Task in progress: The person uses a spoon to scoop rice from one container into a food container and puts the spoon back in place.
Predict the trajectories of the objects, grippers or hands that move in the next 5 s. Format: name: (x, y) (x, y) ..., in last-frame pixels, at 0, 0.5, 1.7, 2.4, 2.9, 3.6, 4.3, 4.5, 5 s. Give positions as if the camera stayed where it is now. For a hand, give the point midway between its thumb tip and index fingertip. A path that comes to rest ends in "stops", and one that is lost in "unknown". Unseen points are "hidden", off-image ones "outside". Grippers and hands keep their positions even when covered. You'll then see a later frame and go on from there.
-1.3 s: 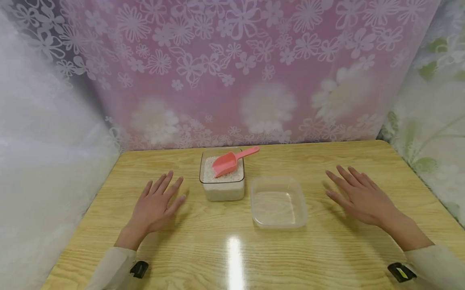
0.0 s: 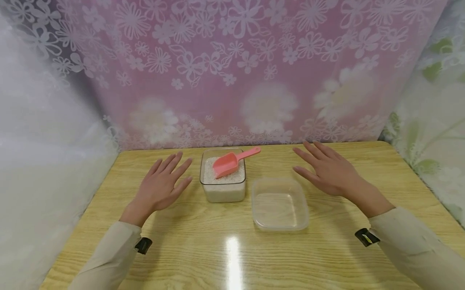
pink plastic scoop: (232, 163) (232, 163) (232, 163) (232, 163) (232, 163) (232, 162) (234, 158) (235, 156) (237, 151)
left hand: (196, 169) (200, 166) (211, 166) unknown
right hand: (300, 160) (285, 156) unknown

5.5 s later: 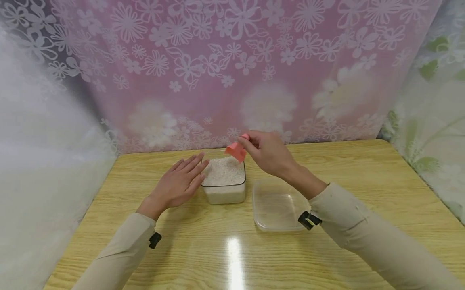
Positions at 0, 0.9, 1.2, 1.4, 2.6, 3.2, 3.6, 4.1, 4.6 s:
pink plastic scoop: (238, 150) (236, 161) (235, 163) (236, 163) (237, 161) (241, 157) (246, 157) (266, 162) (286, 181)
right hand: (245, 146) (247, 149) (250, 149) (252, 149) (261, 149) (267, 146) (274, 146) (294, 151) (315, 169)

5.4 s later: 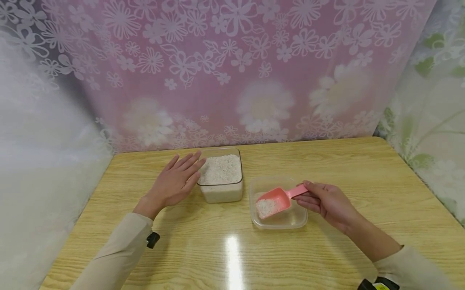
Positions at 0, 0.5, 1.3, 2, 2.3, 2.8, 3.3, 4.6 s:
pink plastic scoop: (279, 201) (279, 203) (280, 203) (285, 205) (288, 205) (290, 206) (297, 190) (263, 146)
right hand: (306, 186) (305, 188) (304, 186) (307, 186) (309, 185) (307, 187) (320, 172) (291, 130)

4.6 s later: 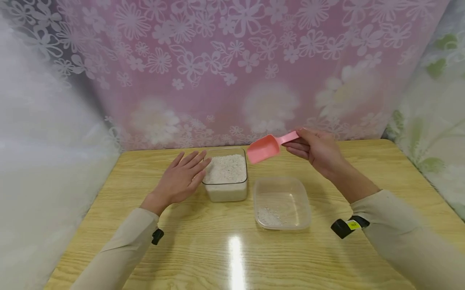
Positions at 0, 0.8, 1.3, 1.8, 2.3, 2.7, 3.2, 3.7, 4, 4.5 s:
pink plastic scoop: (269, 147) (244, 152) (235, 161) (232, 166) (231, 167) (231, 168) (234, 165) (238, 161) (240, 158) (259, 158)
right hand: (297, 131) (267, 135) (253, 145) (251, 152) (251, 152) (251, 151) (257, 150) (264, 148) (268, 147) (288, 147)

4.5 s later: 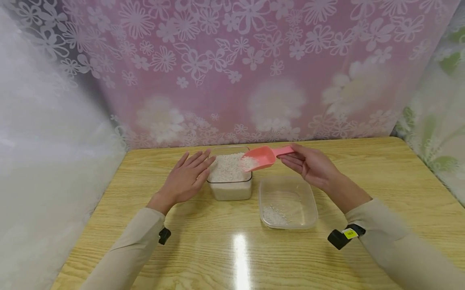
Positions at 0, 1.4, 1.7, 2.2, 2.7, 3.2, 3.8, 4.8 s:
pink plastic scoop: (264, 157) (288, 188) (288, 188) (293, 186) (296, 189) (308, 183) (305, 156) (258, 141)
right hand: (293, 146) (316, 176) (315, 176) (318, 173) (318, 174) (332, 168) (338, 140) (282, 125)

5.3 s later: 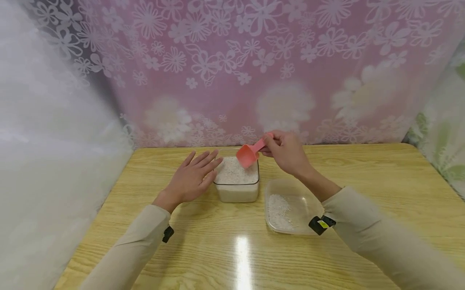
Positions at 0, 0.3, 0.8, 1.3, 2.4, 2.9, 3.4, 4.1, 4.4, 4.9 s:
pink plastic scoop: (251, 153) (246, 162) (245, 164) (243, 167) (251, 158) (257, 156) (268, 158) (299, 174) (310, 186) (312, 197)
right hand: (266, 139) (261, 147) (262, 149) (262, 151) (278, 145) (285, 144) (298, 146) (331, 162) (341, 173) (343, 182)

